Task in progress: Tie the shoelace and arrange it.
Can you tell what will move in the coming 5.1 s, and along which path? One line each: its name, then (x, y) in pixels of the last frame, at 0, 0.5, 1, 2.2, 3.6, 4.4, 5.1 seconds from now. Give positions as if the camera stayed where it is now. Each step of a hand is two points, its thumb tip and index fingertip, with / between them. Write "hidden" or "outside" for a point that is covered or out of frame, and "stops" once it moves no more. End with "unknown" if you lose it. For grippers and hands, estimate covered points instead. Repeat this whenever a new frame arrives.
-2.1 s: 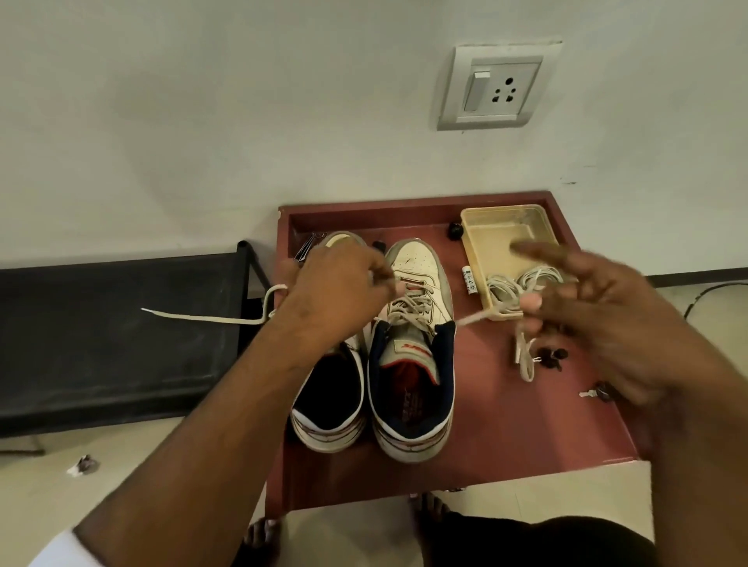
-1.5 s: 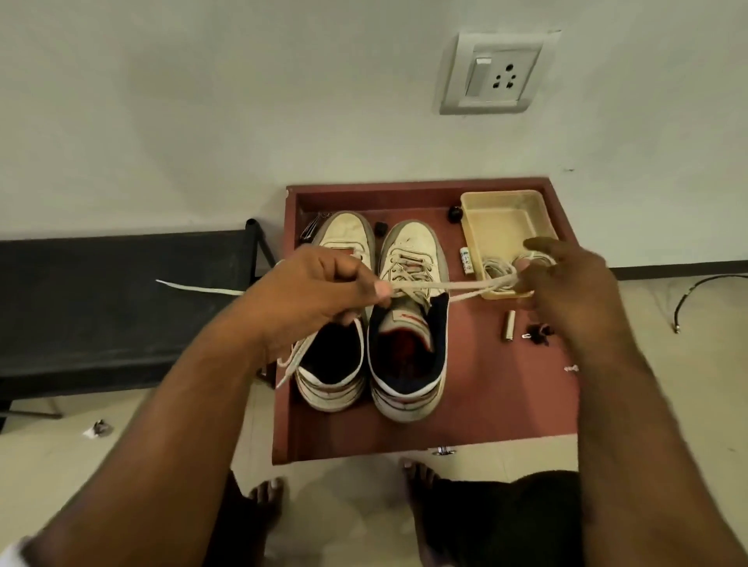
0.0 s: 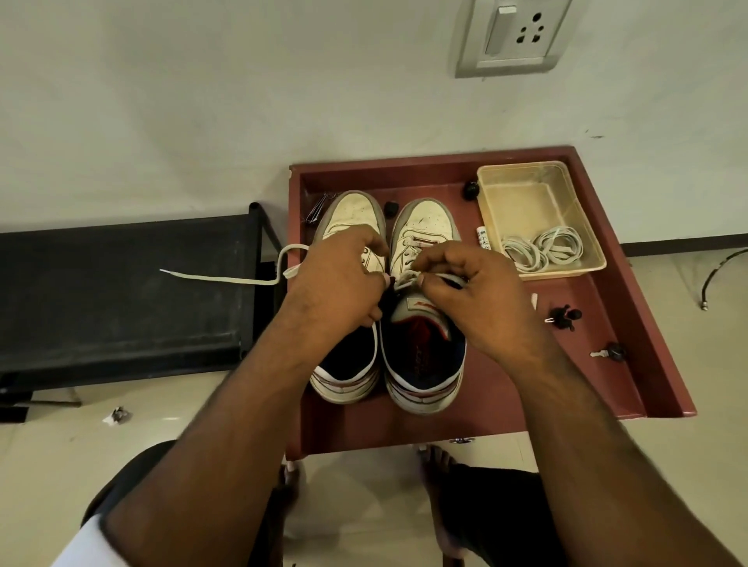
white shoelace: (408, 274) (410, 272) (418, 251) (413, 277) (414, 280) (411, 277) (403, 242)
left hand: (384, 275)/(389, 251) (375, 275)/(377, 259) (393, 272)/(401, 263) (333, 245)/(343, 222) (352, 235)/(353, 247) (387, 253)/(375, 264) (357, 149)/(358, 148)
right hand: (420, 276)/(409, 265) (404, 273)/(400, 271) (410, 267)/(406, 273) (370, 295)/(383, 244) (434, 286)/(421, 258) (436, 268)/(417, 259) (437, 246)/(424, 244)

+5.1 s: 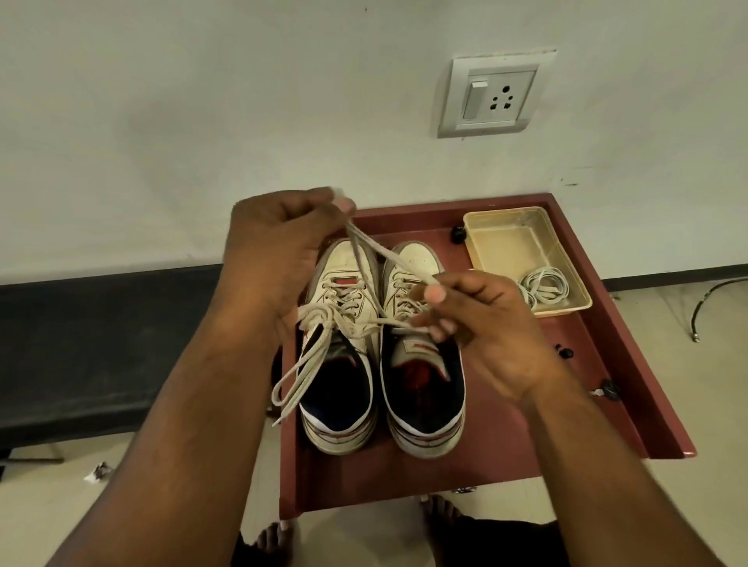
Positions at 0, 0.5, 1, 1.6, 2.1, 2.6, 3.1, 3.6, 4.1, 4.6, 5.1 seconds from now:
white shoelace: (395, 292) (422, 301) (437, 304) (437, 315) (440, 324) (436, 323) (424, 325) (428, 327) (447, 331) (444, 328) (424, 324)
white sneaker with navy and red trim: (421, 351) (421, 351) (421, 351) (422, 351) (423, 351) (426, 353) (427, 362) (431, 367) (455, 376) (449, 368) (432, 362)
left hand: (349, 208)/(351, 207) (417, 298)/(422, 298) (443, 310)/(438, 294) (441, 309)/(439, 304) (444, 328)/(443, 320) (417, 320)/(419, 258) (384, 318)/(377, 311) (365, 322)/(358, 335) (414, 329)/(407, 345) (401, 325)/(414, 335) (397, 328)/(396, 328)
right hand: (427, 295)/(414, 293) (430, 295)/(430, 294) (444, 297)/(444, 291) (444, 334)/(448, 310) (454, 329)/(455, 311) (505, 345)/(501, 327) (469, 344)/(451, 344) (516, 348)/(505, 369) (500, 307)/(487, 331) (499, 339)/(494, 338) (516, 324)/(471, 327)

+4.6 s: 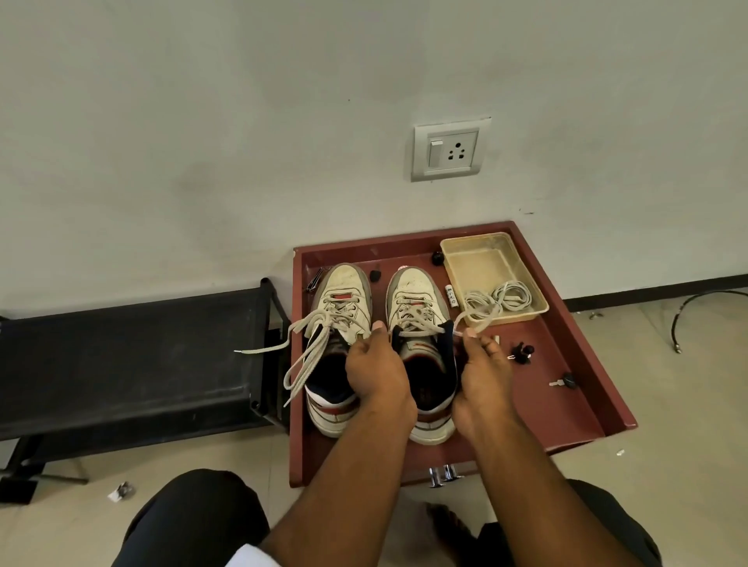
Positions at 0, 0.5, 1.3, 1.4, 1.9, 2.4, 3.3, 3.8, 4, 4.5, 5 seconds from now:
white shoelace: (417, 324) (401, 321) (400, 323) (400, 323) (397, 320) (391, 331) (422, 211) (444, 222) (470, 218) (467, 204) (401, 213)
white sneaker with navy and red trim: (421, 353) (409, 349) (407, 350) (408, 350) (405, 350) (401, 359) (403, 351) stops
left hand: (383, 323)/(394, 330) (381, 326)/(380, 325) (367, 322)/(367, 320) (373, 321)/(371, 316) (348, 318)/(352, 313) (258, 235)/(274, 237) outside outside outside unknown
right hand: (461, 331)/(457, 331) (468, 315)/(440, 324) (444, 329)/(441, 332) (446, 328)/(440, 330) (437, 318)/(441, 312) (466, 232)/(459, 230) outside outside outside outside outside

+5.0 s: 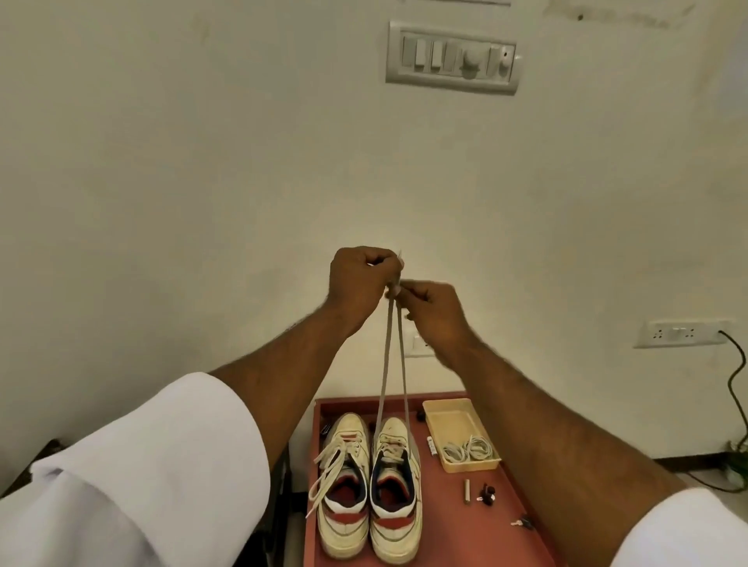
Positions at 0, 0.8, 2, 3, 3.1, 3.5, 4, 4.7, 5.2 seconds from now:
white shoelace: (401, 368) (389, 444) (397, 430) (391, 436) (391, 437) (399, 438) (396, 458) (393, 451) (392, 453)
left hand: (394, 265)/(401, 268) (368, 461)/(377, 467) (394, 436)/(390, 453) (376, 443)/(382, 432) (395, 453)/(388, 419) (370, 436)/(353, 450) (376, 451)/(371, 434) (372, 444)/(363, 463) (369, 449)/(371, 451)
right hand: (393, 287)/(384, 288) (414, 457)/(416, 448) (402, 415)/(397, 421) (399, 437)/(395, 441) (398, 438)/(394, 444) (436, 434)/(431, 431) (419, 462)/(422, 451) (423, 456)/(421, 477) (415, 458)/(420, 452)

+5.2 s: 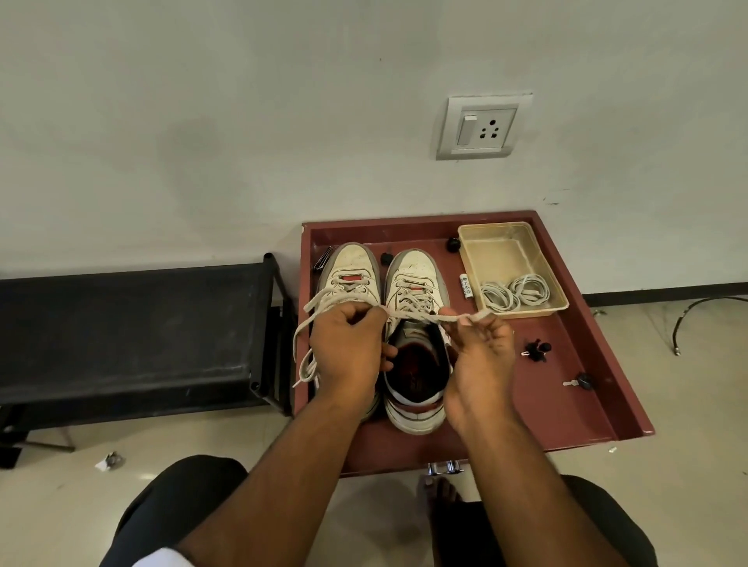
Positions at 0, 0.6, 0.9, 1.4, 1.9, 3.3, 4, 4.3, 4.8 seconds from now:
white shoelace: (417, 314) (415, 320) (416, 314) (411, 308) (412, 323) (456, 255) (467, 219) (459, 201) (412, 281)
left hand: (380, 309)/(385, 313) (374, 313)/(371, 292) (405, 336)/(414, 328) (402, 311)/(403, 310) (372, 317)/(358, 334) (446, 6)/(457, 24) outside outside (399, 219)/(313, 161)
right hand: (452, 320)/(462, 314) (458, 325)/(456, 311) (430, 330)/(432, 301) (436, 325)/(434, 308) (439, 328)/(442, 315) outside outside outside (412, 209)/(402, 226)

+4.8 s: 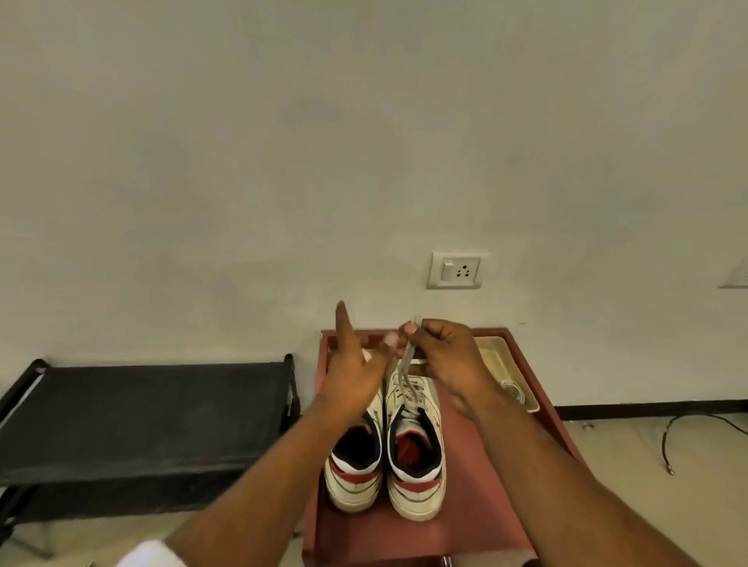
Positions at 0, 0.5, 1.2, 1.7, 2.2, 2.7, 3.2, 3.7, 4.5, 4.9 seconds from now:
white shoelace: (408, 376) (413, 395) (411, 402) (407, 404) (409, 393) (408, 387) (414, 391) (401, 397) (413, 404) (421, 414)
left hand: (400, 334)/(347, 297) (388, 396)/(398, 384) (396, 402)/(384, 413) (375, 381)/(386, 387) (399, 391)/(393, 382) (401, 380)/(403, 378) (409, 382)/(407, 378) (392, 365)/(384, 372) (421, 416)/(407, 427) (395, 428)/(378, 437)
right hand: (408, 328)/(401, 338) (439, 388)/(452, 384) (422, 416)/(423, 420) (439, 390)/(428, 397) (417, 389)/(428, 381) (417, 397)/(414, 372) (410, 396)/(417, 389) (408, 397)/(403, 396) (418, 413)/(430, 402) (453, 405)/(466, 401)

